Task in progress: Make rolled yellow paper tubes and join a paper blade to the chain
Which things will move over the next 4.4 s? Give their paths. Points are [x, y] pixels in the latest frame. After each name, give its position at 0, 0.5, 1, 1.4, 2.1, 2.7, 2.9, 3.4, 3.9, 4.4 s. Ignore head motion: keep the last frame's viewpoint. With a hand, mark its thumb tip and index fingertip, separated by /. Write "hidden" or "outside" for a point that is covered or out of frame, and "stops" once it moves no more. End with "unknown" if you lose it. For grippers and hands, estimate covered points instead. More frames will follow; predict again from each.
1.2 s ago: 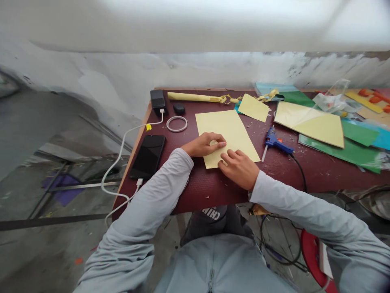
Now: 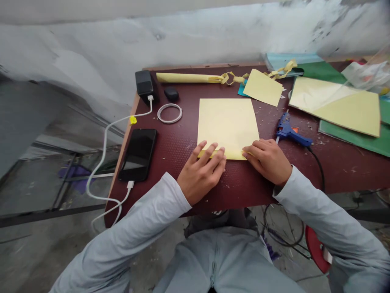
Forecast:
left hand: [220, 170]/[231, 160] [233, 194]/[229, 162] [232, 192]/[228, 161] [232, 192]/[227, 160] [207, 179]/[201, 159] [220, 166]/[222, 155] [220, 159]/[218, 157] [218, 143]/[221, 140] [222, 148]/[220, 145] [223, 149]/[221, 146]
right hand: [244, 155]/[244, 153] [230, 184]/[223, 167] [225, 183]/[226, 163] [226, 182]/[228, 161] [251, 176]/[258, 160] [244, 166]/[241, 154] [247, 158]/[245, 152] [247, 141]/[248, 143] [242, 149]/[241, 141] [242, 150]/[245, 145]

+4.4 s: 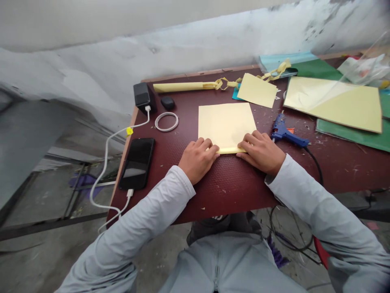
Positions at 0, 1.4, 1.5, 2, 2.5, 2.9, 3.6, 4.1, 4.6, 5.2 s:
left hand: [219, 154]/[217, 151] [224, 151]/[222, 149] [223, 150]/[220, 149] [218, 146]/[219, 146] [234, 163]/[231, 145] [234, 160]/[231, 145] [220, 150]/[226, 146] [218, 148]/[224, 145] stops
right hand: [238, 154]/[241, 148] [239, 150]/[240, 145] [239, 149]/[240, 144] [239, 145]/[238, 144] [240, 146]/[236, 142] [240, 147]/[237, 141] [241, 146]/[240, 142] [243, 144]/[239, 143] [241, 145]/[237, 138] [241, 144]/[237, 139]

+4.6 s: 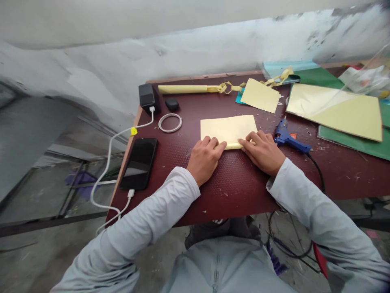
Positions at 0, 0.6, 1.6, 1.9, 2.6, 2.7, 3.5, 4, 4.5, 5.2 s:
yellow paper sheet: [229, 133] [229, 133] [229, 135] [228, 137] [227, 137] [227, 137] [227, 139] [227, 141] stops
right hand: [243, 149]/[239, 142] [244, 148]/[239, 142] [255, 142]/[252, 136] [249, 147]/[243, 146] [245, 148]/[240, 144] [245, 148]/[239, 143] [243, 149]/[239, 142] [242, 149]/[239, 141] [242, 148]/[241, 143] [242, 144]/[240, 141]

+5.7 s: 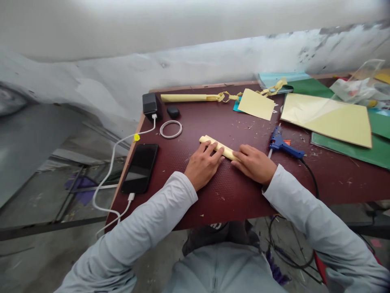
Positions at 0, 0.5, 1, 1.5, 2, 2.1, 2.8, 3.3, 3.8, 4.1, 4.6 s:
yellow paper sheet: [223, 150] [225, 160] [222, 162] stops
blue hot glue gun: [280, 143] [280, 143] [279, 147] [243, 131] [228, 125] [227, 125] [224, 129] [225, 129] [222, 129] [219, 129] [218, 130]
left hand: [222, 158]/[225, 149] [225, 164]/[224, 154] [221, 163]/[222, 155] [221, 165]/[220, 156] [221, 168]/[218, 156] [222, 169]/[218, 156] [220, 172]/[222, 158] stops
right hand: [233, 162]/[233, 157] [265, 158]/[261, 146] [282, 155]/[282, 148] [256, 135]/[252, 139] [228, 127]/[233, 134] [227, 129]/[233, 136] [228, 133]/[231, 145] [225, 136]/[231, 143] [222, 137]/[230, 142] [221, 137]/[228, 145] [220, 136]/[226, 144]

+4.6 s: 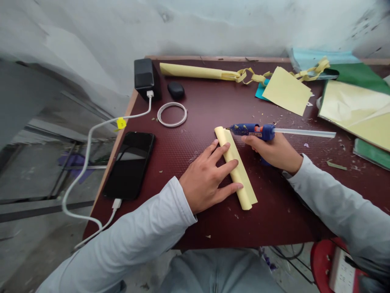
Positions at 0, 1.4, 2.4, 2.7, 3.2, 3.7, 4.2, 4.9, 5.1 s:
blue hot glue gun: [257, 133] [272, 140] [266, 157] [279, 172] [266, 150] [271, 165] [296, 190] [276, 179] [283, 198]
right hand: [243, 135]/[248, 146] [253, 144]/[266, 154] [251, 163]/[264, 171] [263, 179]/[280, 186] [252, 153]/[266, 164] [253, 172]/[270, 180] [274, 198]/[298, 209] [259, 186]/[276, 193] [265, 204]/[287, 214]

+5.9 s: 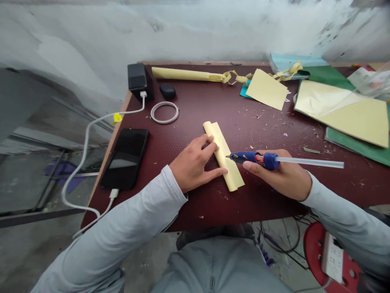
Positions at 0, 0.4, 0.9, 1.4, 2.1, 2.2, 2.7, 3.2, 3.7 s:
blue hot glue gun: [258, 159] [269, 183] [288, 166] [239, 117] [249, 144] [253, 151] [274, 192] [282, 179] [252, 148]
right hand: [243, 165]/[261, 173] [252, 189]/[277, 196] [267, 174]/[284, 180] [224, 117]/[241, 129] [235, 150]/[254, 157] [239, 157]/[259, 165] [258, 200]/[281, 207] [263, 186]/[287, 193] [239, 152]/[260, 160]

